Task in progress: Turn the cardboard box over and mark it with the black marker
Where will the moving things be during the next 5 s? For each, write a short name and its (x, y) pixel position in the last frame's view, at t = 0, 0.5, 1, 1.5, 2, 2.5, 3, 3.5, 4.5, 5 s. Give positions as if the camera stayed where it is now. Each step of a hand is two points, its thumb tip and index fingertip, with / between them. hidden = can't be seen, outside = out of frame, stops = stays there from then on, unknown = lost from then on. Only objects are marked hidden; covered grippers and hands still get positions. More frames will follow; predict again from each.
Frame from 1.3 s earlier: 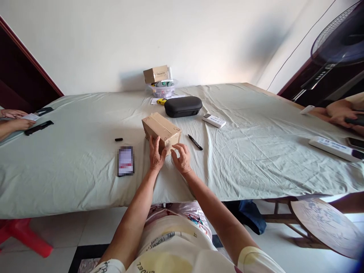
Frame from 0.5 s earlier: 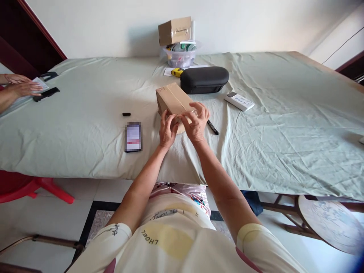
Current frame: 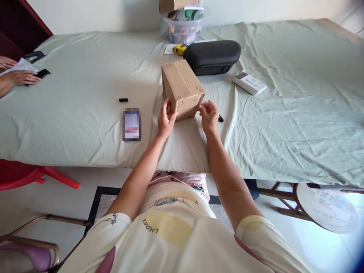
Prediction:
left hand: (176, 111)/(169, 98) (172, 112)/(170, 107) (169, 109)/(167, 106) (178, 115)/(163, 102) (179, 115)/(167, 103) (177, 113)/(166, 103) (174, 112)/(166, 99) (170, 110)/(160, 97) (163, 107)/(157, 96) (166, 109)/(160, 99)
right hand: (197, 103)/(198, 106) (191, 113)/(193, 115) (189, 114)/(190, 113) (184, 119)/(186, 118) (182, 116)/(190, 113) (189, 113)/(190, 113) (193, 112)/(192, 115) (184, 117)/(187, 121) (200, 108)/(199, 105) (186, 115)/(193, 113)

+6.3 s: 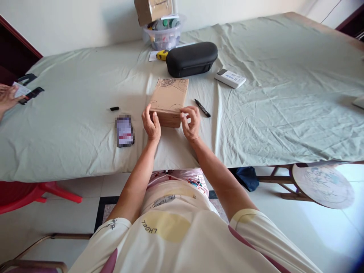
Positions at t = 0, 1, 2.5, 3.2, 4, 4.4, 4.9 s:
left hand: (154, 113)/(150, 104) (164, 116)/(159, 107) (149, 112)/(143, 105) (169, 116)/(144, 106) (156, 112)/(141, 106) (144, 112)/(144, 109) (150, 117)/(149, 114)
right hand: (180, 114)/(177, 110) (189, 111)/(186, 100) (189, 118)/(191, 108) (177, 114)/(196, 100) (196, 108)/(193, 100) (194, 108)/(192, 104) (188, 117)/(188, 110)

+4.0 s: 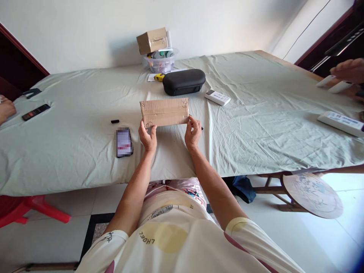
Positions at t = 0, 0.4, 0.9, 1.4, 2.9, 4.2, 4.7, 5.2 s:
left hand: (153, 125)/(140, 119) (143, 125)/(142, 121) (148, 129)/(147, 126) (150, 130)/(146, 125) (158, 131)/(141, 120) unknown
right hand: (190, 122)/(187, 115) (188, 122)/(186, 118) (183, 129)/(182, 124) (182, 129)/(184, 123) (180, 129)/(183, 117) (171, 132)/(169, 128) (163, 134)/(159, 125) (178, 128)/(178, 115)

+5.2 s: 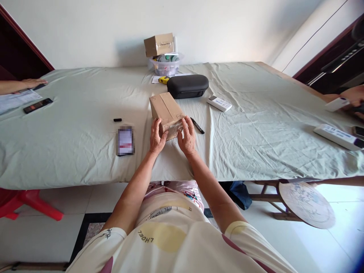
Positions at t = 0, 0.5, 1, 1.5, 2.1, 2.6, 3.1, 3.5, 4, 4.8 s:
left hand: (167, 131)/(159, 119) (161, 129)/(151, 119) (154, 125)/(148, 119) (154, 127)/(146, 119) (160, 127)/(157, 121) (158, 128)/(157, 122) (155, 126)/(150, 117) (157, 127)/(151, 117) (145, 123)/(144, 119) (168, 131)/(145, 117)
right hand: (180, 130)/(181, 117) (178, 131)/(178, 120) (182, 129)/(181, 121) (166, 139)/(159, 133) (166, 139)/(160, 130) (184, 129)/(182, 118) (191, 127)/(196, 115) (190, 127)/(196, 114) (182, 129)/(183, 120) (173, 130)/(189, 120)

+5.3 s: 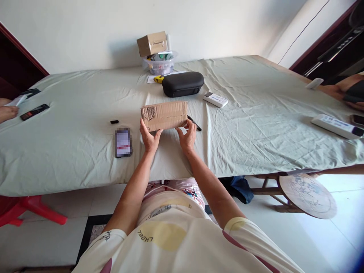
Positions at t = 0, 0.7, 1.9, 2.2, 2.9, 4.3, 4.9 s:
left hand: (162, 128)/(140, 117) (143, 125)/(141, 121) (146, 132)/(147, 132) (147, 131)/(148, 131) (160, 133)/(149, 131) (157, 129)/(143, 123) (157, 128)/(145, 123)
right hand: (178, 128)/(184, 119) (188, 124)/(186, 120) (185, 132)/(183, 132) (187, 132)/(184, 131) (175, 130)/(185, 129) (182, 124)/(187, 114) (186, 120)/(187, 114)

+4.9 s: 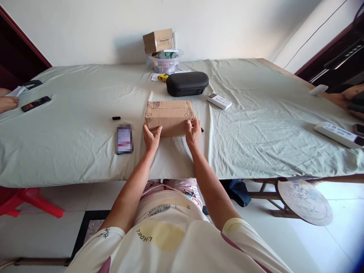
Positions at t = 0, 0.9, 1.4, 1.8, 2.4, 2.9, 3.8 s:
black marker: (202, 130) (195, 119) (199, 122) (205, 119) (193, 126) (195, 124) (202, 124)
left hand: (159, 127)/(147, 121) (156, 126)/(142, 121) (152, 130)/(141, 120) (152, 132)/(143, 121) (153, 131)/(143, 120) (151, 133)/(144, 121) (146, 131)/(143, 125)
right hand: (189, 120)/(190, 114) (190, 117)/(186, 118) (192, 124)/(192, 121) (201, 118)/(202, 115) (188, 128)/(186, 125) (192, 125)/(189, 121) (193, 129)/(194, 121)

